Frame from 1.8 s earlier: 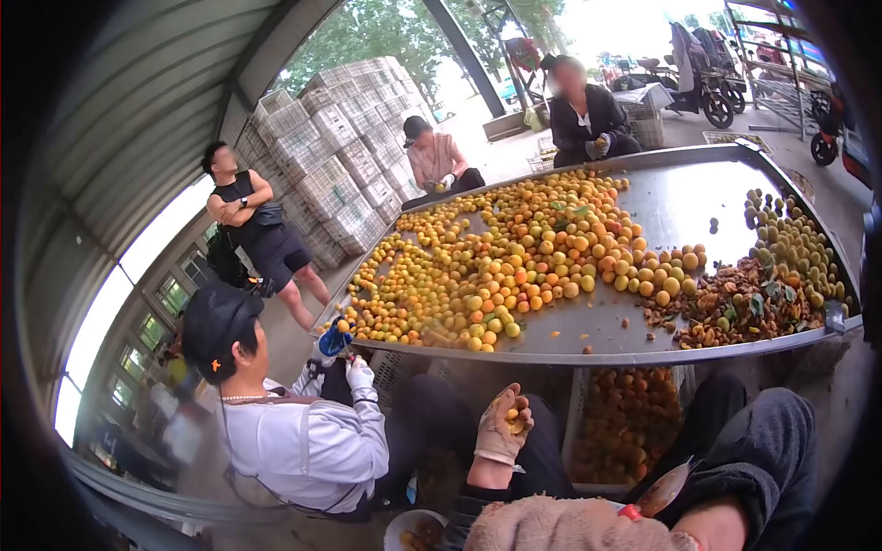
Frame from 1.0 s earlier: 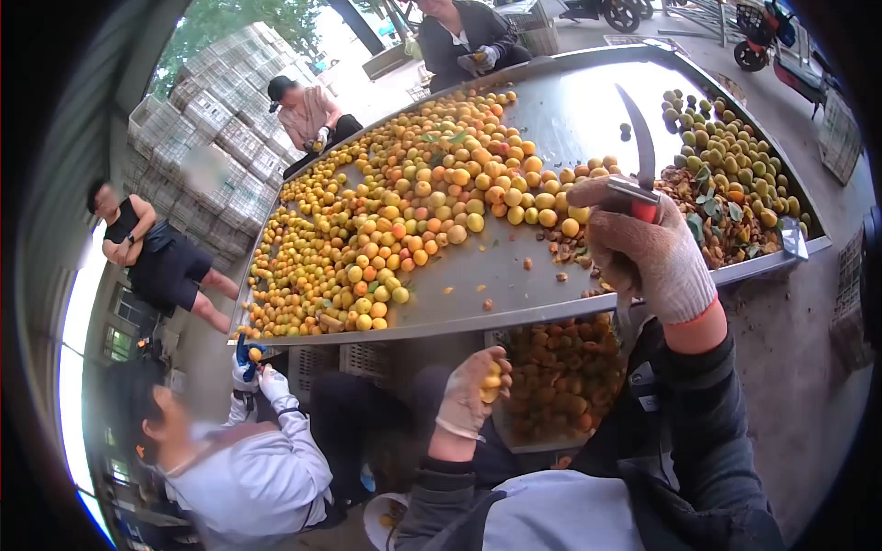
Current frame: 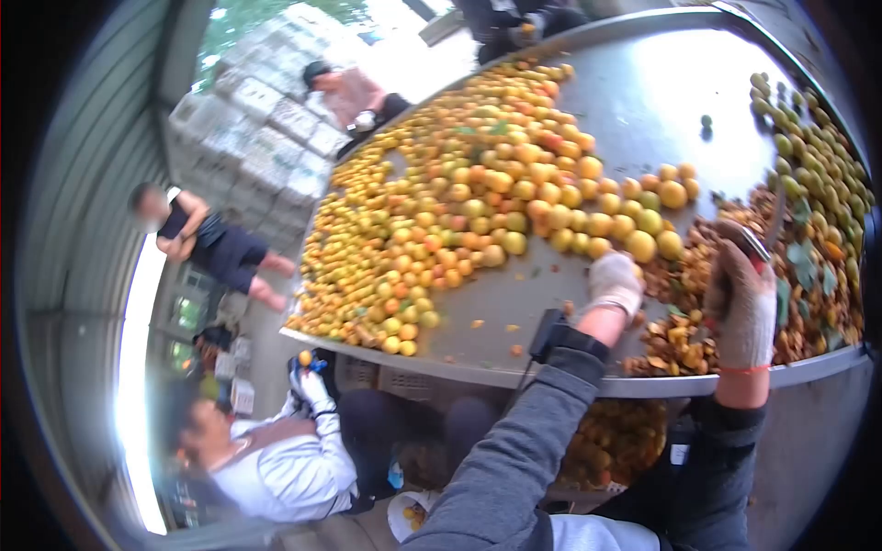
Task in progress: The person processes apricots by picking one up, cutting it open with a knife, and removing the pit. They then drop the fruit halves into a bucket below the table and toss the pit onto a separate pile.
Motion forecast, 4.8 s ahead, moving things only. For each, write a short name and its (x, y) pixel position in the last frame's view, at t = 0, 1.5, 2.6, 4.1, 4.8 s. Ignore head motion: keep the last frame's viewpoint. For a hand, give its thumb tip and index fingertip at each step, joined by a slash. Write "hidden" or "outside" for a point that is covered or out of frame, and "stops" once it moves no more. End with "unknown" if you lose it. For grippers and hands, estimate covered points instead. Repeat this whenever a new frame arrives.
curved knife with red handle: (762, 248) (556, 384) (563, 370) (546, 332) (556, 316)
yellow-orange apricot: (623, 258) (522, 366) (553, 371) (497, 357) (489, 355)
left hand: (632, 275)/(626, 268) (534, 376)/(519, 338) (563, 384)/(547, 345) (507, 350)/(508, 328) (500, 346)/(501, 338)
right hand: (729, 243)/(721, 226) (556, 395)/(547, 389) (550, 406)/(544, 400) (523, 357)/(521, 350) (548, 321)/(547, 324)

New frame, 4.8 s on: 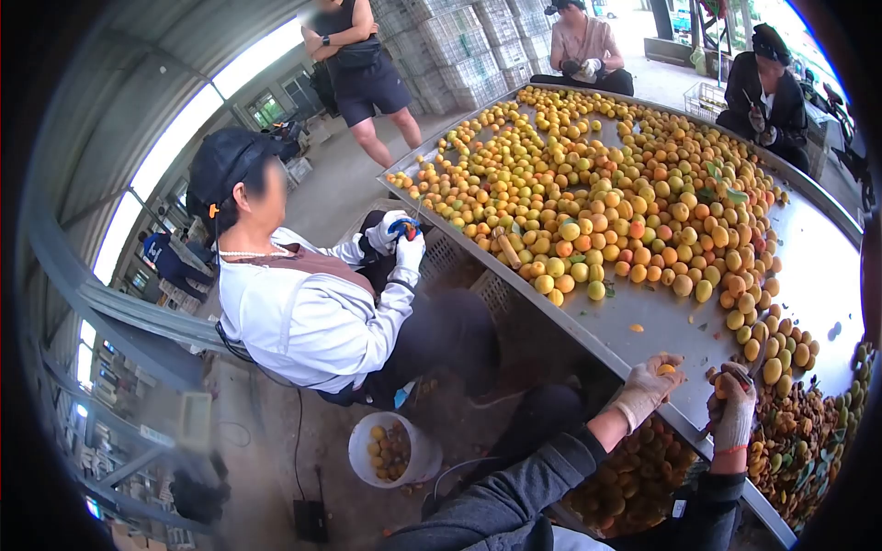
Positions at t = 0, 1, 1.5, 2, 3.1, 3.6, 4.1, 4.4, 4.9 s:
curved knife with red handle: (733, 377) (725, 386) (810, 411) (788, 403) (791, 414) (830, 439) (830, 445) (830, 444) (782, 412)
yellow-orange apricot: (667, 371) (685, 394) (713, 412) (708, 421) (757, 401) (740, 413) hidden hidden hidden
yellow-orange apricot: (751, 350) (751, 350) (751, 350) (751, 350) (751, 350) (751, 350) (751, 350) (759, 355) (758, 386)
left hand: (681, 369)/(679, 363) (687, 370)/(700, 373) (715, 386)/(723, 394) (717, 413)/(713, 407) (761, 407)/(767, 388) (737, 425)/(740, 402) (759, 342)/(743, 352) (765, 363)/(760, 352) (765, 389)/(767, 369)
right hand: (725, 377)/(722, 379) (709, 401)/(706, 395) (805, 388)/(804, 379) (776, 382)/(781, 370) (783, 412)/(788, 401) (829, 421)/(828, 412) (829, 427)/(827, 419) (831, 428)/(829, 419) (774, 412)/(773, 405)

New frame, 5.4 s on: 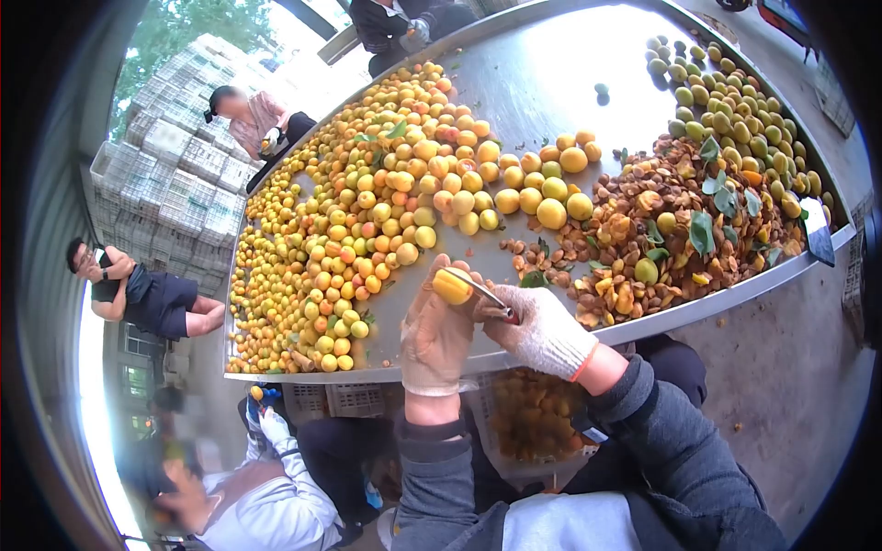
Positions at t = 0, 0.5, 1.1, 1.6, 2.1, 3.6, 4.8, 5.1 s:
curved knife with red handle: (499, 304) (487, 305) (497, 298) (494, 272) (552, 262) (590, 228) (523, 241) (514, 270)
yellow-orange apricot: (452, 285) (447, 287) (474, 287) (505, 277) (515, 285) (503, 309) (478, 281) (489, 279)
left hand: (432, 294)/(445, 260) (427, 296)/(440, 262) (470, 291)/(457, 256) (530, 283)/(501, 243) (518, 291)/(507, 257) (477, 284)/(505, 284) (475, 274)/(480, 259) (473, 274)/(487, 260)
right hand: (488, 324)/(483, 313) (482, 321)/(467, 289) (490, 314)/(472, 303) (490, 333)/(491, 339) (525, 286)/(526, 257) (548, 219)/(544, 206) (498, 255)/(493, 241) (507, 275)/(505, 259)

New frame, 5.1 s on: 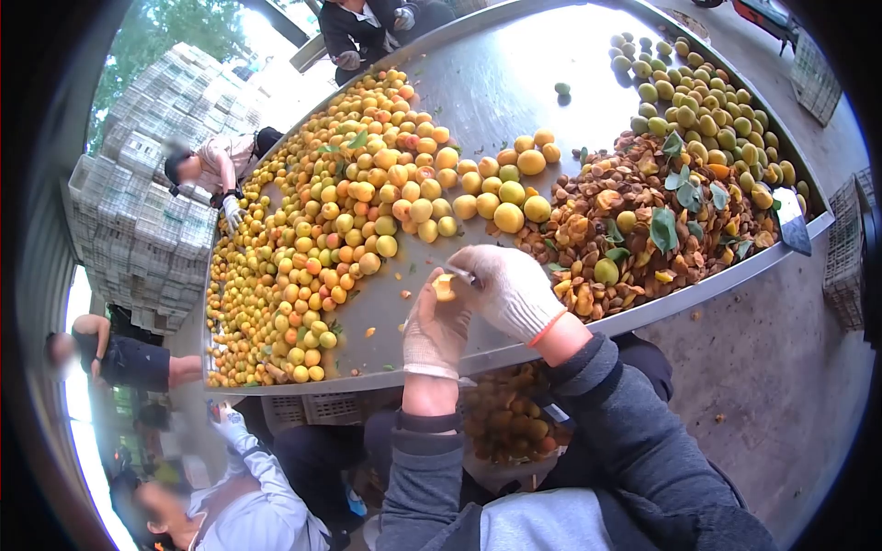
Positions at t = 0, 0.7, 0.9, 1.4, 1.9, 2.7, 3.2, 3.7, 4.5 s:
curved knife with red handle: (464, 277) (560, 210) (576, 207) (672, 197) (664, 193) (477, 285) (469, 292) (450, 324) (445, 327)
yellow-orange apricot: (444, 287) (483, 288) (480, 289) hidden hidden hidden hidden hidden hidden
large yellow apricot: (509, 218) (509, 218) (509, 218) (509, 218) (509, 216) (400, 296) (406, 297) (399, 304) (401, 307)
left hand: (426, 283)/(441, 268) (481, 278)/(467, 274) (491, 299)/(469, 280) (455, 290)/(441, 269) (521, 229)/(504, 200) (373, 307)/(399, 270) (400, 318)/(402, 274) (398, 319)/(384, 277) (405, 320)/(377, 282)
right hand: (457, 283)/(455, 267) (525, 215)/(521, 211) (540, 205)/(537, 202) (638, 182)/(626, 186) (633, 179)/(617, 182) (443, 311)/(445, 286) (439, 316)/(448, 299) (452, 333)/(440, 320) (445, 328)/(435, 318)

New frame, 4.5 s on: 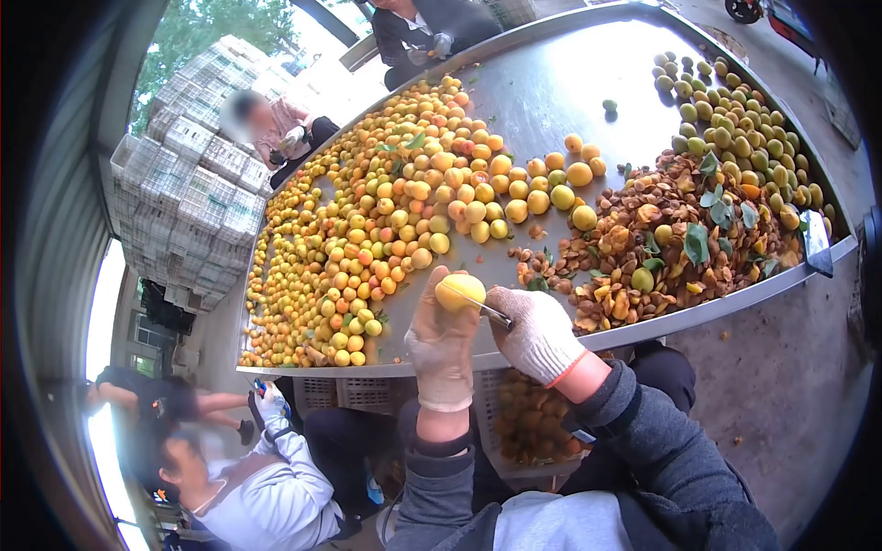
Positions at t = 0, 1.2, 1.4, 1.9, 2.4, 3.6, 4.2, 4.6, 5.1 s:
curved knife with red handle: (496, 315) (513, 267) (515, 284) (498, 269) hidden (502, 318) (552, 303) (566, 278) (556, 256)
large yellow apricot: (460, 293) (494, 292) (478, 309) (486, 285) (476, 303) (356, 317) (455, 352) (525, 299) (466, 273)
left hand: (463, 304)/(438, 270) (533, 296)/(488, 261) (517, 313)/(479, 271) (534, 301)/(481, 253) (490, 302)/(472, 271) (401, 317)/(379, 299) (495, 376)/(486, 321) (532, 302)/(534, 265) (436, 261)/(470, 254)
right hand: (496, 317)/(487, 307) (500, 313)/(497, 303) (497, 318)/(490, 307) (498, 306)/(491, 296) (495, 310)/(492, 297) (481, 329)/(473, 320) (522, 323)/(514, 288) (541, 299)/(526, 283) (531, 281)/(523, 263)

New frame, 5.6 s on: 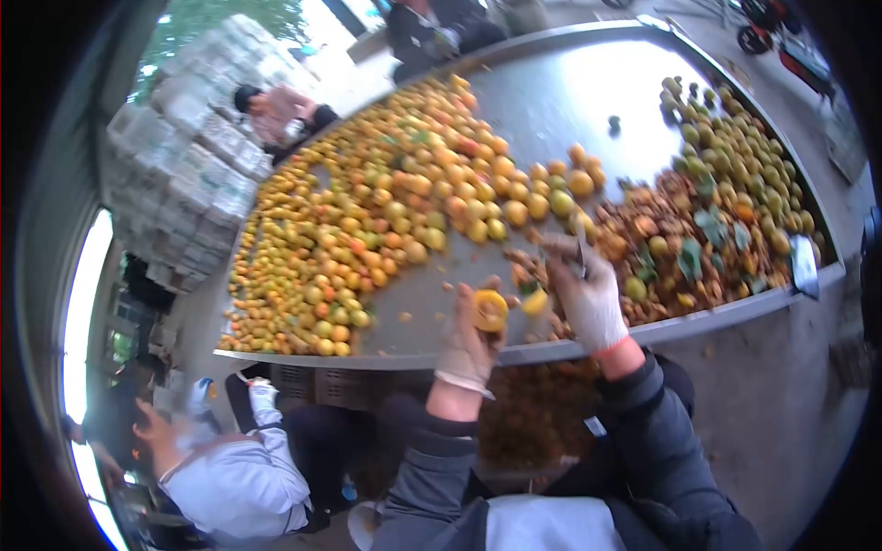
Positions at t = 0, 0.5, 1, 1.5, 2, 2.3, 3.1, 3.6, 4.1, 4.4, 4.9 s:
curved knife with red handle: (580, 262) (622, 250) (605, 242) (592, 242) (582, 247) (543, 312) (624, 237) (652, 245) (652, 229) (640, 240) (537, 290)
large yellow apricot: (488, 310) (533, 325) (525, 332) (526, 338) (523, 342) hidden hidden hidden (569, 323) (567, 313) hidden
left hand: (467, 285)/(498, 282) (529, 307)/(534, 306) (516, 298)/(530, 310) (535, 297)/(540, 281) (539, 336)/(535, 294) (589, 329)/(592, 288) (629, 323)/(634, 283) (684, 303)/(694, 248) (583, 311)/(559, 269) (569, 299)/(568, 280) (507, 268)/(524, 251)
right hand: (557, 259)/(550, 246) (591, 227)/(568, 220) (575, 228)/(554, 222) (562, 240)/(553, 221) (556, 244)/(545, 226) (537, 305)/(526, 294) (599, 248)/(587, 236) (632, 233)/(625, 212) (619, 223)/(613, 205) (620, 215)/(617, 204) (529, 296)/(523, 270)

